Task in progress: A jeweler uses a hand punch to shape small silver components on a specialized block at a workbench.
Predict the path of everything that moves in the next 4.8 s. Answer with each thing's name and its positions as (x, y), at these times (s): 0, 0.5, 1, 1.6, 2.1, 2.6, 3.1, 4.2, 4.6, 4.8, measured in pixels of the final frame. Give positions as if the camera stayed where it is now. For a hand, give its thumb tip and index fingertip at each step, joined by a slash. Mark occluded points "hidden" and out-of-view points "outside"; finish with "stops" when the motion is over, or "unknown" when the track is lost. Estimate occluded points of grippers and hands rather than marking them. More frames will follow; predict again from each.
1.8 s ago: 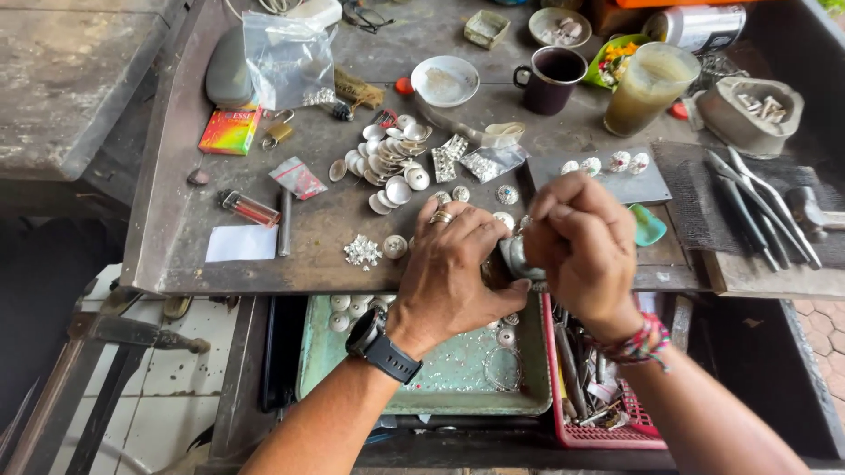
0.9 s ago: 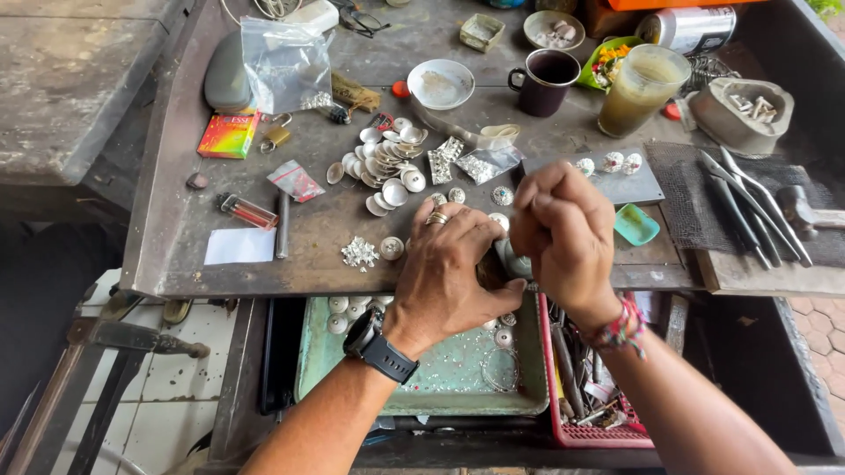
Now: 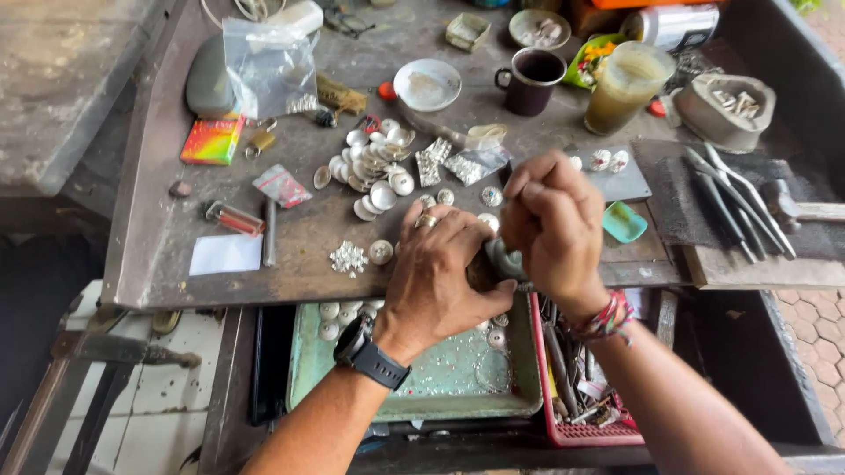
right hand: (529, 192)/(510, 190) (540, 205)/(520, 202) (524, 199)/(505, 195) (531, 190)/(513, 187) (536, 194)/(516, 190) (547, 200)/(536, 205) stops

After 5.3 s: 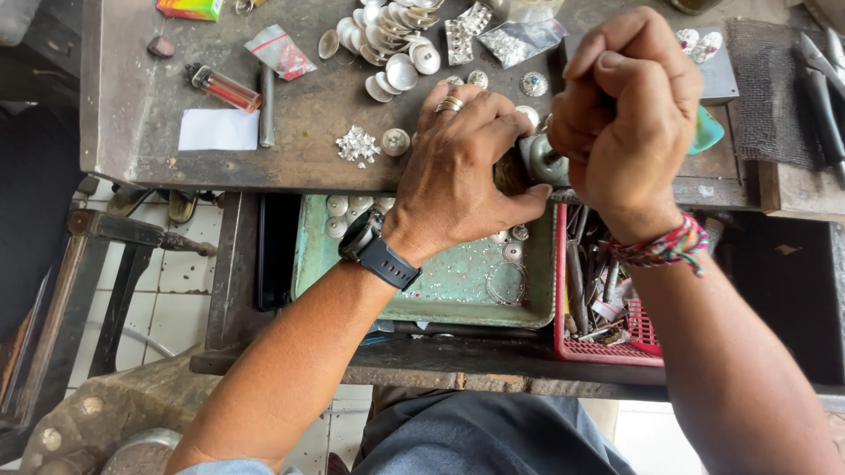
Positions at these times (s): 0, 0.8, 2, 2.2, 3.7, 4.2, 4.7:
dark metal hand punch rod: (570, 137) (562, 151) (572, 133) (599, 125) outside outside outside
left hand: (544, 190)/(528, 141) (558, 200)/(522, 134) (549, 191)/(527, 135) stops
right hand: (603, 60)/(590, 73) (604, 85)/(588, 94) (612, 60)/(598, 72) (671, 50)/(650, 49) outside outside outside

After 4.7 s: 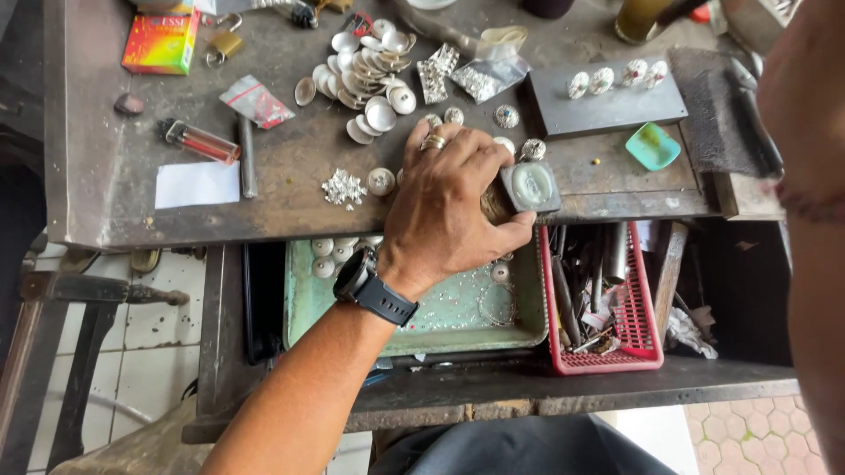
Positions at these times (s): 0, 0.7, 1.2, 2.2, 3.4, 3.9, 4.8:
dark metal hand punch rod: (679, 9) (546, 162) (533, 171) (529, 172) (534, 176) (534, 164) (537, 175)
right hand: (795, 37)/outside (567, 130)/(567, 122) (574, 105)/(554, 97) (582, 90)/(564, 101) (573, 108)/(552, 114) (580, 86)/(568, 94) (582, 102)/(566, 110)

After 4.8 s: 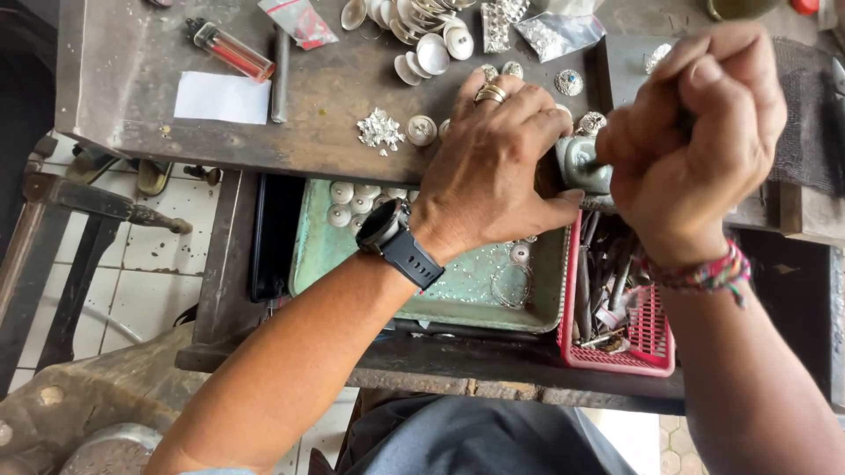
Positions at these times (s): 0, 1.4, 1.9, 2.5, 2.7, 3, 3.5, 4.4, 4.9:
dark metal hand punch rod: (618, 150) (618, 138) (621, 145) (639, 132) (649, 140) (652, 139) (637, 127) (638, 135) (658, 139)
left hand: (587, 210)/(564, 131) (585, 197)/(567, 134) (588, 199)/(561, 136) (587, 197)/(574, 135) (588, 196)/(574, 137) (587, 195)/(573, 139) (587, 192)/(570, 144) (598, 201)/(572, 136) (589, 198)/(573, 134)
right hand: (700, 69)/(676, 76) (678, 56)/(652, 70) (693, 52)/(675, 68) (697, 44)/(675, 59) (703, 65)/(677, 83) (703, 64)/(673, 80) (706, 32)/(684, 47) (692, 53)/(662, 49) (760, 47)/(729, 43)

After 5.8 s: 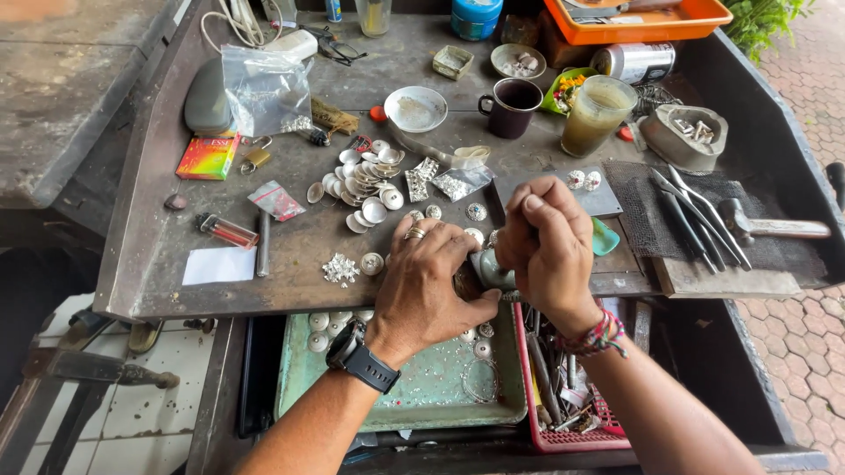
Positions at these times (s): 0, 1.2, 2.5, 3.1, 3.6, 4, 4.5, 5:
dark metal hand punch rod: (518, 256) (504, 258) (506, 258) (496, 252) (501, 249) (498, 250) (506, 253) (499, 258)
right hand: (528, 203)/(511, 202) (522, 210)/(505, 207) (518, 210)/(504, 209) (505, 204)/(498, 215) (521, 193)/(518, 202) (510, 197)/(500, 206) (526, 200)/(517, 206) (507, 212)/(497, 225)

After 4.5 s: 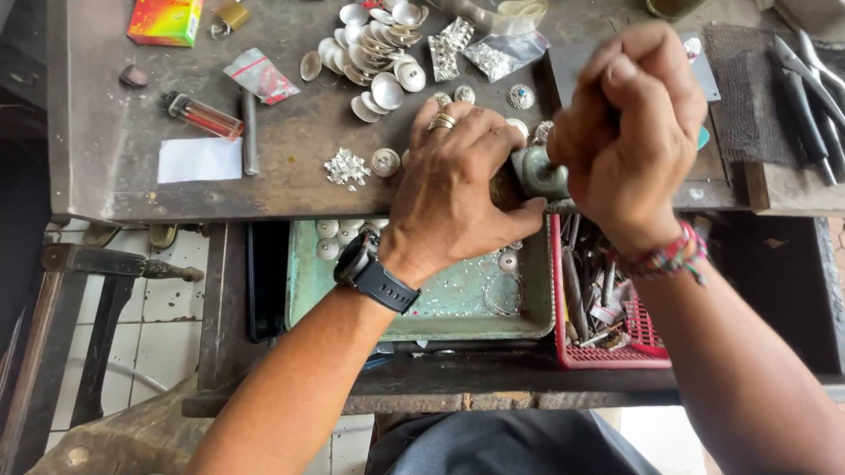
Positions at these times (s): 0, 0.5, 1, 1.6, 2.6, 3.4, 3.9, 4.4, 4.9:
right hand: (616, 65)/(599, 77) (586, 84)/(566, 105) (606, 48)/(593, 65) (609, 58)/(599, 76) (602, 57)/(581, 75) (607, 57)/(593, 76) (594, 82)/(578, 102) (601, 56)/(585, 72) (602, 71)/(586, 91)

